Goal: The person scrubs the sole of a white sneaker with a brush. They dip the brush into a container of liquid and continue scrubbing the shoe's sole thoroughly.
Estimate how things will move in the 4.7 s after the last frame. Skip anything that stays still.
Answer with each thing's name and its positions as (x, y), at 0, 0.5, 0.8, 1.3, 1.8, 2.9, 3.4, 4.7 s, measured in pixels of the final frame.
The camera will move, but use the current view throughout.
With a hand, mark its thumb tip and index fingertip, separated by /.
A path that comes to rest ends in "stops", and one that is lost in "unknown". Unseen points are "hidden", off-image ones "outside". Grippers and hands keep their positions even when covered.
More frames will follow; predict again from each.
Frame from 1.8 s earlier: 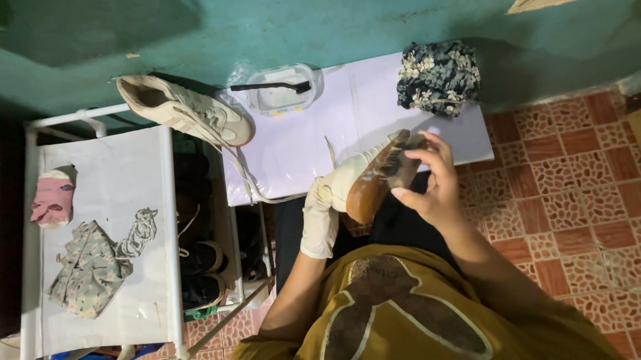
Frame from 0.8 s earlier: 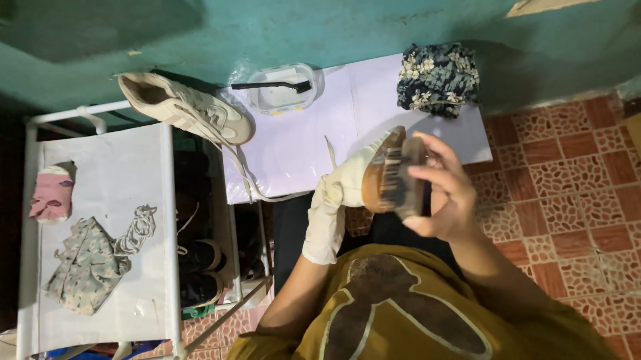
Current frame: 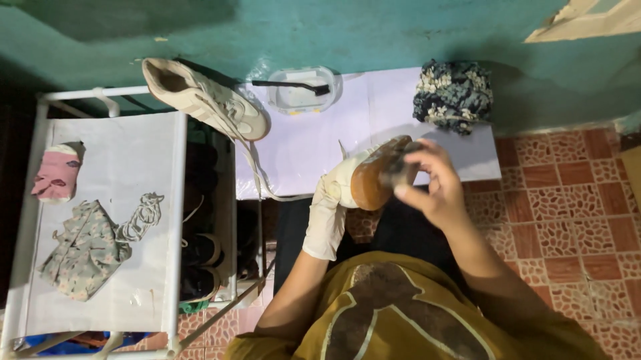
wooden scrub brush: (402, 167) (353, 90) (342, 90) (339, 90) (360, 85) (399, 83) (362, 84) (370, 72)
clear plastic container: (301, 91) (301, 91) (302, 92) (300, 92) (319, 88) (358, 85) stops
black toothbrush-style brush: (291, 86) (291, 86) (292, 86) (290, 86) (308, 82) (347, 78) (343, 75) (343, 75)
right hand: (395, 189)/(409, 158) (346, 73)/(351, 81) (339, 68)/(341, 85) (335, 67)/(338, 85) (359, 61)/(358, 81) (387, 67)/(392, 71) (345, 82)/(360, 73) (357, 86)/(373, 62)

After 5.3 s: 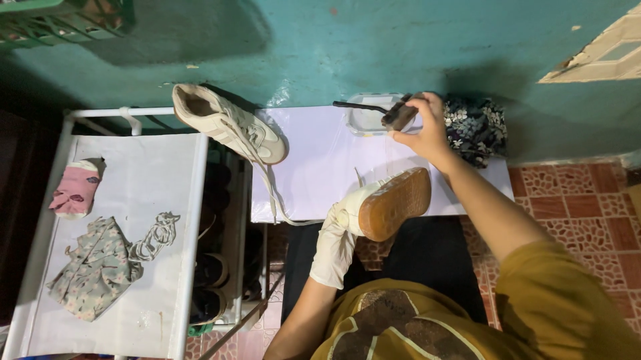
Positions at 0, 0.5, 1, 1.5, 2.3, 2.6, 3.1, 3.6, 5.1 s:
wooden scrub brush: (400, 115) (398, 118) (399, 120) (398, 122) (397, 122) (398, 120) (391, 116) (392, 119) (433, 171)
left hand: (346, 209)/(347, 200) (346, 208)/(347, 199) (347, 209)/(347, 200) (346, 209)/(347, 200) (347, 208)/(347, 197) (346, 208)/(346, 197) (345, 208)/(346, 198) (346, 208)/(346, 198) (354, 193)/(340, 177)
right hand: (394, 133)/(409, 103) (393, 138)/(409, 109) (393, 139)/(413, 113) (392, 143)/(412, 115) (391, 142)/(413, 110) (390, 142)/(413, 103) (382, 137)/(402, 94) (386, 142)/(403, 101) (425, 199)/(463, 150)

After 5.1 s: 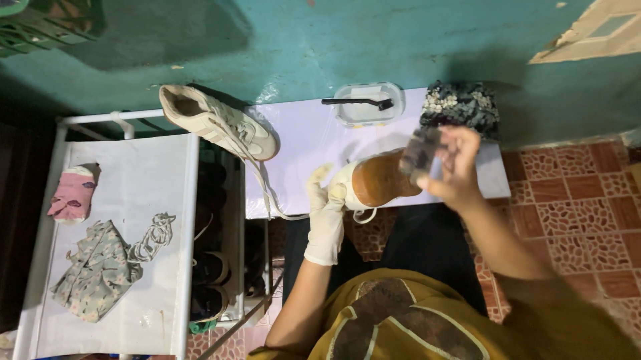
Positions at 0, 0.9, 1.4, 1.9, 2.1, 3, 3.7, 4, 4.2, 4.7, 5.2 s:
white sneaker with brown sole: (377, 180) (400, 198) (386, 205) (384, 210) (386, 211) (379, 212) stops
wooden scrub brush: (421, 155) (429, 196) (415, 209) (420, 203) (421, 198) (410, 209) (417, 198) (410, 212) (414, 203) stops
left hand: (343, 181)/(329, 166) (411, 216)/(409, 181) (401, 210)/(402, 185) (406, 238)/(395, 183) (408, 235)/(399, 186) (401, 232)/(391, 187) (404, 234)/(391, 183) (400, 226)/(395, 184) (403, 225)/(396, 185) (399, 233)/(392, 181) (403, 234)/(391, 181)
right hand: (414, 183)/(449, 132) (411, 233)/(458, 193) (401, 251)/(439, 206) (406, 241)/(443, 201) (404, 236)/(442, 195) (397, 248)/(429, 209) (404, 236)/(444, 195) (400, 247)/(434, 208) (402, 241)/(438, 200) (401, 236)/(432, 196) (401, 234)/(433, 193)

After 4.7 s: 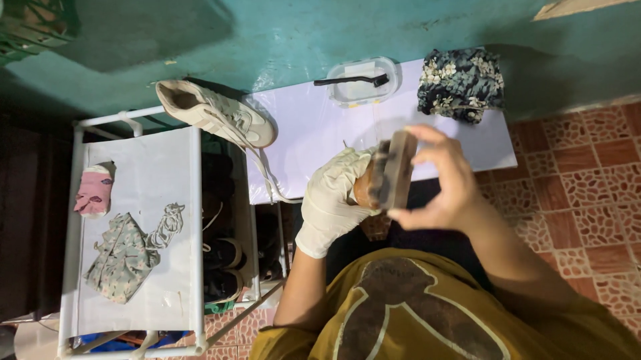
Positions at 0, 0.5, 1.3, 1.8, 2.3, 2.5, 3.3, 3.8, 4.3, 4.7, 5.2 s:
wooden scrub brush: (394, 171) (394, 169) (394, 170) (390, 174) (387, 181) (387, 190) (386, 196) (390, 173) (392, 166) (382, 198) (386, 196)
left hand: (387, 205)/(376, 153) (390, 206)/(375, 154) (384, 205)/(368, 152) (383, 201)/(369, 150) (382, 201)/(367, 155) (380, 199)/(370, 157) (375, 197)/(363, 159) (380, 206)/(362, 157) (385, 198)/(374, 161) (383, 201)/(375, 167) (375, 197)/(358, 158)
right hand: (385, 207)/(414, 165) (385, 205)/(415, 162) (384, 208)/(415, 164) (382, 207)/(408, 167) (381, 221)/(405, 180) (379, 232)/(404, 187) (377, 235)/(399, 193) (380, 208)/(406, 163) (377, 201)/(408, 156) (365, 241)/(392, 194) (377, 244)/(402, 191)

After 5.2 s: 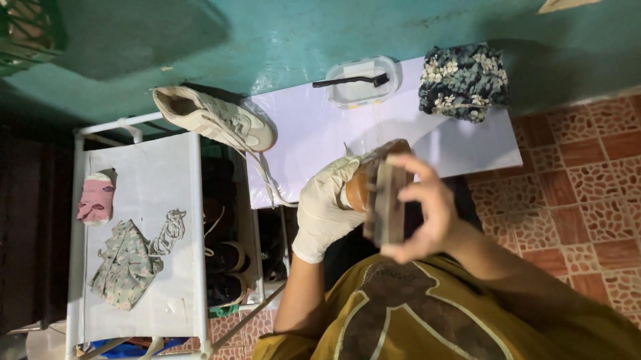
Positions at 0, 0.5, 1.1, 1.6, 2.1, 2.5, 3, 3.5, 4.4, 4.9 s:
white sneaker with brown sole: (362, 182) (357, 183) (356, 186) (358, 180) (357, 180) (353, 186) (353, 186) (353, 184) (351, 188) (349, 192)
wooden scrub brush: (386, 203) (385, 177) (383, 186) (383, 189) (383, 175) (379, 177) (376, 189) (377, 201) (377, 189) (372, 192)
left hand: (374, 204)/(357, 164) (376, 213)/(354, 165) (373, 211)/(355, 172) (376, 205)/(360, 168) (383, 199)/(364, 160) (375, 209)/(359, 186) (372, 211)/(358, 183) (372, 212)/(356, 180) (375, 214)/(358, 176) (378, 215)/(361, 172)
right hand: (377, 252)/(402, 198) (377, 215)/(405, 169) (374, 227)/(402, 178) (374, 227)/(395, 178) (374, 208)/(399, 165) (374, 205)/(398, 164) (369, 227)/(390, 185) (368, 241)/(393, 194) (372, 223)/(395, 179) (361, 231)/(382, 181)

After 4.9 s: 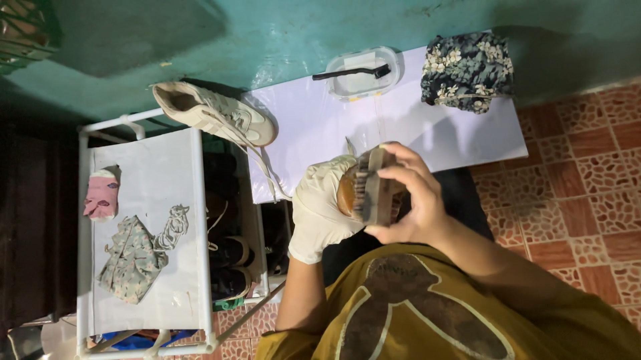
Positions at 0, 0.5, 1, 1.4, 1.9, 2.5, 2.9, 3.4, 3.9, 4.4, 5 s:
white sneaker with brown sole: (350, 187) (348, 185) (349, 182) (354, 182) (353, 183) (348, 181) (369, 181) (365, 177) (366, 174) (365, 172) (369, 175)
wooden scrub brush: (374, 187) (368, 190) (371, 183) (376, 159) (375, 164) (364, 188) (404, 155) (397, 167) (398, 163) stops
left hand: (379, 210)/(361, 167) (382, 206)/(362, 160) (385, 205)/(362, 153) (382, 203)/(365, 158) (374, 192)/(361, 145) (383, 191)/(366, 139) (385, 205)/(365, 150) (394, 208)/(346, 134) (391, 203)/(343, 132) (384, 199)/(336, 132) (385, 202)/(340, 135)
right hand: (363, 226)/(383, 175) (357, 236)/(381, 175) (362, 227)/(385, 170) (366, 197)/(398, 144) (367, 198)/(394, 144) (345, 229)/(362, 181) (440, 192)/(430, 132) (388, 194)/(419, 151) (394, 191)/(420, 151) (394, 190)/(418, 153) (391, 185)/(416, 152)

